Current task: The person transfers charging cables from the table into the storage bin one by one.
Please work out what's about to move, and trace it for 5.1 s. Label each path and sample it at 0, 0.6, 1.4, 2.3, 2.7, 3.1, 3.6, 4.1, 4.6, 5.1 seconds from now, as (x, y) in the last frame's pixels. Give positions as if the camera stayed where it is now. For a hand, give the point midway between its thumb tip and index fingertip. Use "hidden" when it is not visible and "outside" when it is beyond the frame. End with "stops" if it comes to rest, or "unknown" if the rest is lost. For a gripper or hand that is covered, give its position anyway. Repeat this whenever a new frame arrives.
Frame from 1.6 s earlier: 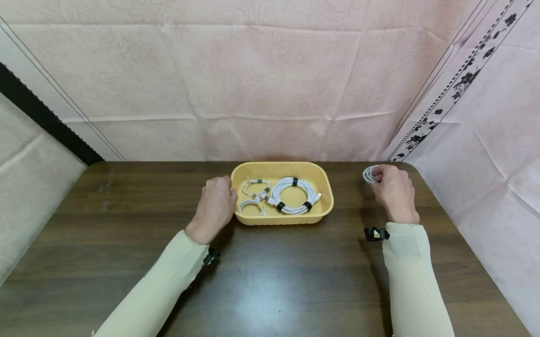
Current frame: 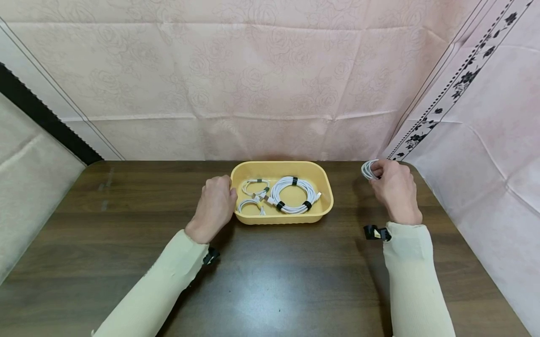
small coiled white charging cable with black straps: (373, 170) (371, 169) (367, 168) (365, 165) (362, 164) (360, 164) (357, 164) (354, 163) (351, 164) (346, 164)
right hand: (370, 174) (368, 174) (363, 172) (361, 170) (358, 170) (357, 170) (354, 170) (351, 170) (347, 170) (342, 172)

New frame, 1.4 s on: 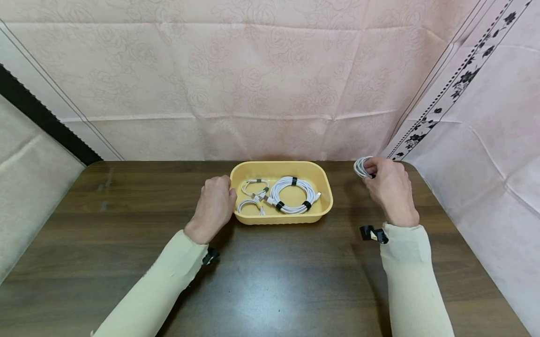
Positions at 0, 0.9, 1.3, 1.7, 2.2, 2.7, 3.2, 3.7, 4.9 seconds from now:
small coiled white charging cable with black straps: (366, 168) (364, 165) (361, 164) (360, 164) (356, 164) (354, 163) (350, 164) (345, 164) (334, 167)
right hand: (362, 172) (361, 170) (358, 170) (356, 170) (353, 170) (351, 170) (346, 170) (342, 172) (330, 177)

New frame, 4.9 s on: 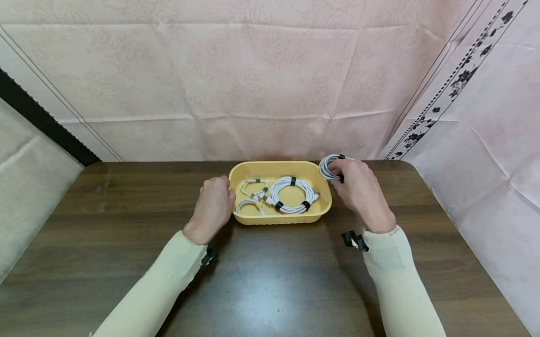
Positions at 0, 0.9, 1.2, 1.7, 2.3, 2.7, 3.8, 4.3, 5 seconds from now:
small coiled white charging cable with black straps: (332, 167) (324, 168) (321, 169) (316, 171) (309, 173) (305, 175) (295, 181) (291, 185) (289, 189)
right hand: (329, 177) (323, 180) (320, 181) (314, 183) (306, 184) (303, 187) (294, 195) (291, 196) (290, 200)

